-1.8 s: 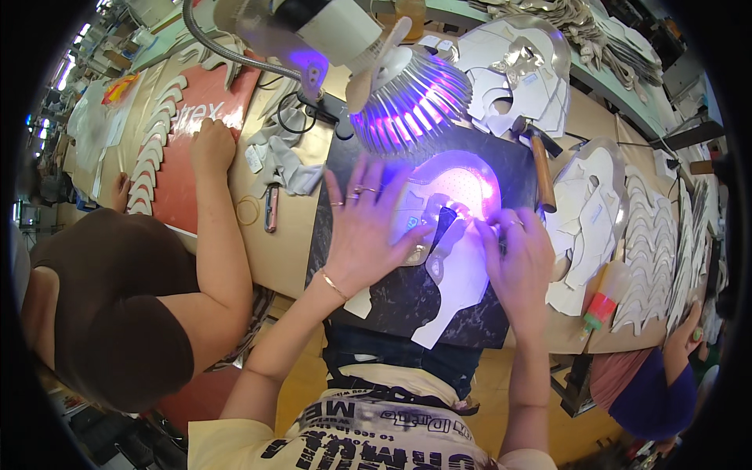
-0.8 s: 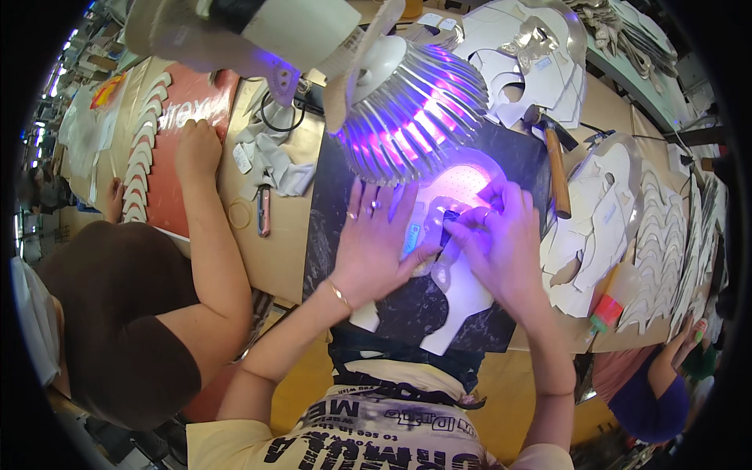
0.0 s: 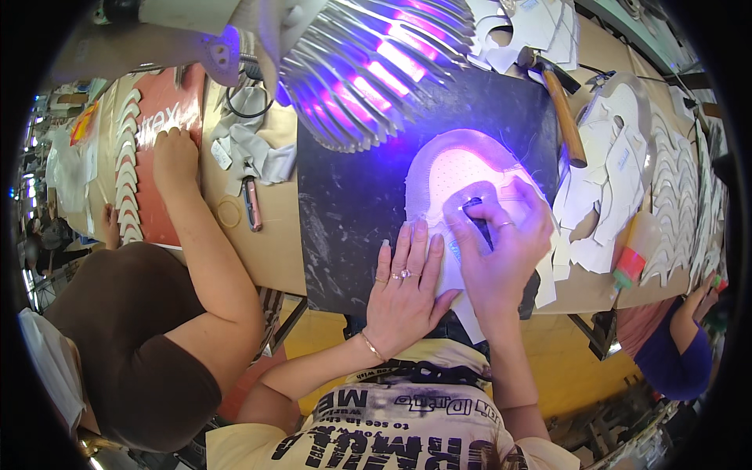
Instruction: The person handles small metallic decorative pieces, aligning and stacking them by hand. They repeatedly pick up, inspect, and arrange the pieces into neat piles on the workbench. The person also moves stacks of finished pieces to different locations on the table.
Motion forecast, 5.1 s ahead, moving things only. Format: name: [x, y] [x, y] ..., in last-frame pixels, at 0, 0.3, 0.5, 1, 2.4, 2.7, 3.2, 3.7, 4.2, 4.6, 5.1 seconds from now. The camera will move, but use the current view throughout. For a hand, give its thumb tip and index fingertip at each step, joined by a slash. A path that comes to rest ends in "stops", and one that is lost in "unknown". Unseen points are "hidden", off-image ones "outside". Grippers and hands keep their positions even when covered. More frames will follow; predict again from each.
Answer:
wooden-handled hammer: [558, 103] [558, 103] [558, 103] [558, 103] [558, 103] [558, 103] [557, 96] [540, 206] [501, 216] [509, 232] [536, 240]
left hand: [455, 290]/[434, 237] [456, 297]/[443, 245] [455, 297]/[442, 246] [450, 301]/[442, 255] [445, 294]/[442, 245] [457, 264]/[462, 218] [439, 275]/[417, 220] [419, 256]/[396, 197] stops
right hand: [458, 216]/[481, 216] [453, 215]/[473, 215] [452, 213]/[472, 216] [454, 209]/[470, 215] [463, 247]/[462, 209] [531, 195]/[541, 166] [564, 113]/[554, 110] [547, 239]/[556, 207] [516, 249]/[517, 214] [532, 255]/[532, 224] [536, 269]/[550, 242]

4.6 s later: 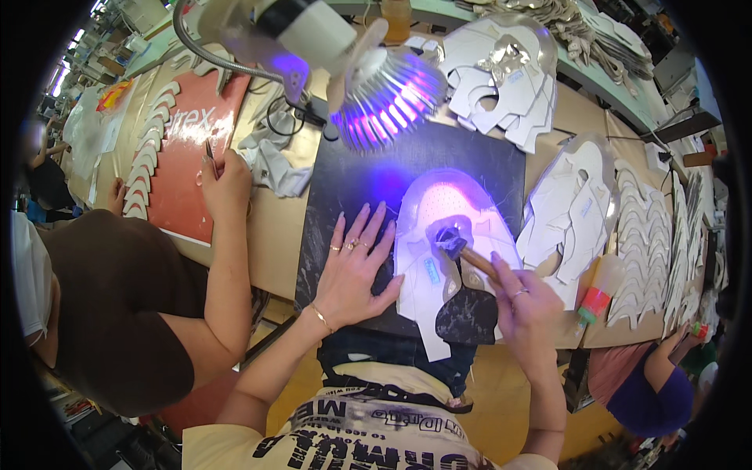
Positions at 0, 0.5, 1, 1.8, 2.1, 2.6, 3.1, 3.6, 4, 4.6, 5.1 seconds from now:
white shoe upper with metallic trim: [451, 241] [451, 241] [456, 262] [502, 66] stops
U-shaped metallic trim piece: [449, 233] [449, 233] [460, 252] [504, 56] stops
wooden-handled hammer: [476, 258] [499, 267] [524, 169] [540, 168] stops
white shoe upper with gray toe: [573, 207] [573, 207] [573, 207] [573, 207] [573, 207] [573, 203] [681, 213] [444, 214] stops
left hand: [398, 276]/[392, 223] [398, 278]/[389, 224] [398, 288]/[394, 260] [412, 251]/[409, 215] [418, 254]/[423, 231] unknown
right hand: [497, 282]/[496, 252] [500, 296]/[512, 270] [519, 195]/[535, 175] [544, 100]/[565, 86] [613, 166]/[633, 164] [607, 180]/[617, 173] [710, 252]/[717, 239] [544, 221]/[501, 201] [511, 269]/[509, 256] [626, 266]/[607, 275] [612, 230]/[617, 228]

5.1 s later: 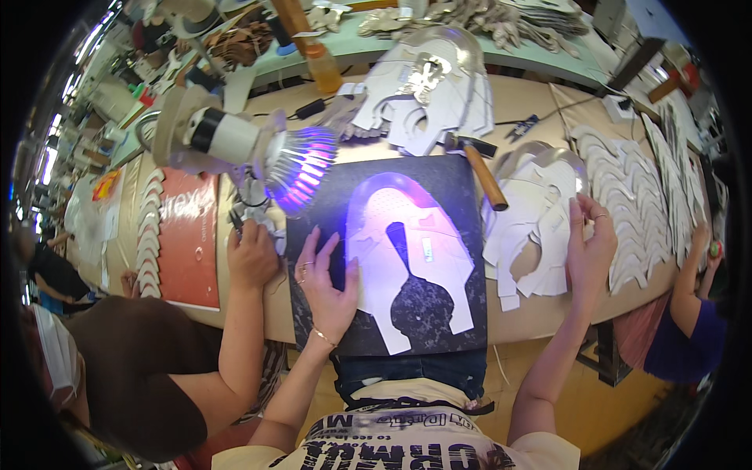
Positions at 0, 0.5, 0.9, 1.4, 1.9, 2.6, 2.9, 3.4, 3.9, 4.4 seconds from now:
thick bundle of metallic pieces: [341, 114] [341, 114] [341, 114] [341, 114] [341, 114] [353, 117] [354, 130] [335, 120] [409, 225] [375, 216]
left hand: [353, 263]/[334, 238] [361, 265]/[342, 237] [360, 268]/[344, 238] [369, 268]/[357, 236] [374, 264]/[358, 232] [372, 268]/[353, 236] [373, 267]/[355, 242] [371, 270]/[348, 241] [389, 237]/[391, 207] [391, 242]/[367, 195]
right hand: [577, 202]/[585, 198] [455, 224]/[469, 193] [514, 234]/[506, 216] [470, 212]/[468, 188] [486, 220]/[488, 201] [351, 95]/[357, 80] [358, 120]/[363, 100] [349, 125]/[337, 94] [415, 224]/[408, 186] [402, 231]/[389, 186]

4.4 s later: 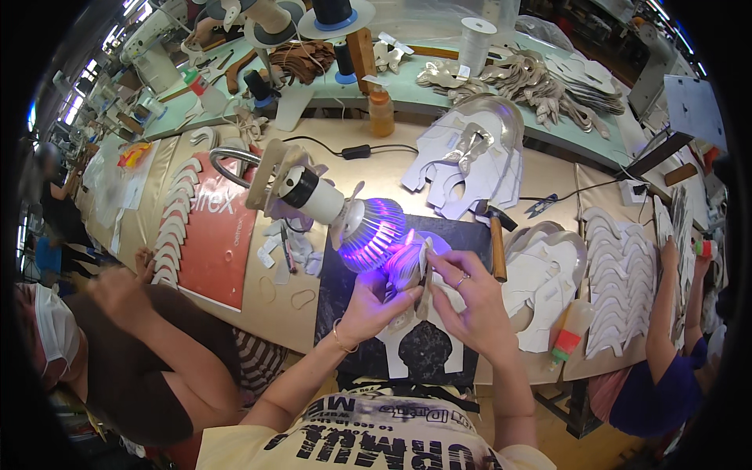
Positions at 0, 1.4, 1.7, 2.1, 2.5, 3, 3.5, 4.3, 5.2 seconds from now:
thick bundle of metallic pieces: [411, 273] [407, 299] [407, 297] [409, 297] [409, 295] [410, 296] [411, 297] [387, 305] [360, 311]
left hand: [418, 295]/[405, 249] [396, 287]/[393, 263] [395, 290]/[394, 261] [392, 289]/[392, 256] [390, 287]/[393, 257] [387, 292]/[395, 258] [388, 297]/[399, 260] [366, 286]/[378, 268] [344, 268]/[371, 259]
right hand: [430, 290]/[429, 255] [424, 295]/[419, 275] [421, 296]/[422, 278] [422, 294]/[421, 274] [429, 288]/[427, 273] [415, 297]/[424, 274] [430, 294]/[429, 275] [428, 282]/[410, 243] [450, 77]/[467, 73]

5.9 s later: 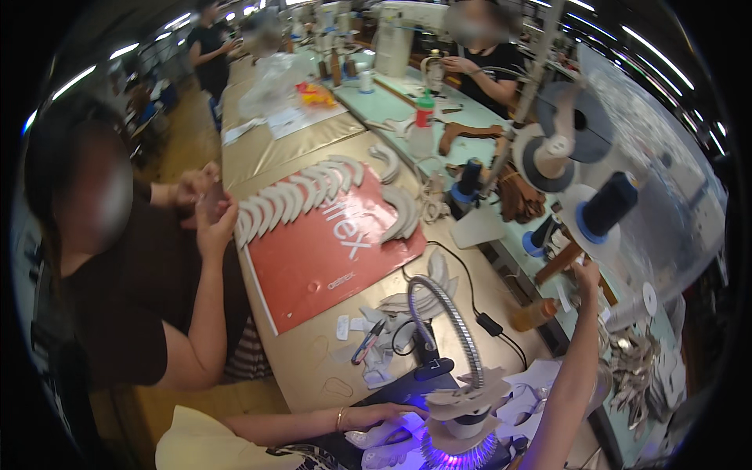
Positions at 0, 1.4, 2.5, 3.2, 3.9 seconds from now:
thick bundle of metallic pieces: [388, 442] [379, 440] [429, 399] [430, 382] [430, 382]
labeled bundle of metallic pieces: hidden [323, 395] [589, 302] stops
left hand: [403, 420]/[424, 418] [398, 423]/[414, 414] [458, 390]/[471, 376] [463, 376]/[482, 342] [428, 415]/[453, 395]
right hand: [571, 264]/[577, 267] [328, 426]/[336, 382] [589, 410]/[583, 396] [594, 300]/[602, 317] [603, 338]/[605, 351]

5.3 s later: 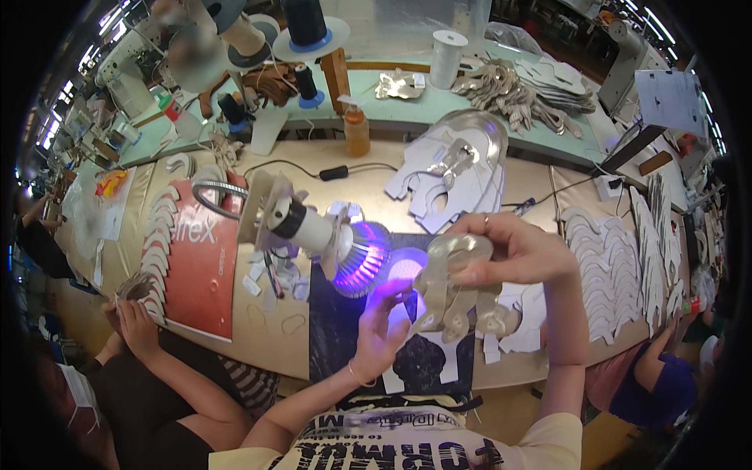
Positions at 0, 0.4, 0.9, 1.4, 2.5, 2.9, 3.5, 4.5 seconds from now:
small bundle of metallic pieces: [461, 288] [438, 318] [424, 323] [406, 318] [404, 322] [401, 329] [409, 327] [418, 329]
left hand: [416, 324]/[410, 288] [400, 289]/[439, 287] [389, 286]/[433, 289] [378, 293]/[407, 279] [382, 320]/[402, 286] [382, 339]/[401, 289] [392, 345]/[397, 286] [400, 341]/[396, 282]
right hand: [467, 283]/[446, 256] [443, 291]/[436, 277] [446, 344]/[423, 342] [431, 324]/[424, 296] [438, 324]/[423, 287] [437, 331]/[419, 326] [434, 332]/[425, 314] [427, 321]/[424, 297]

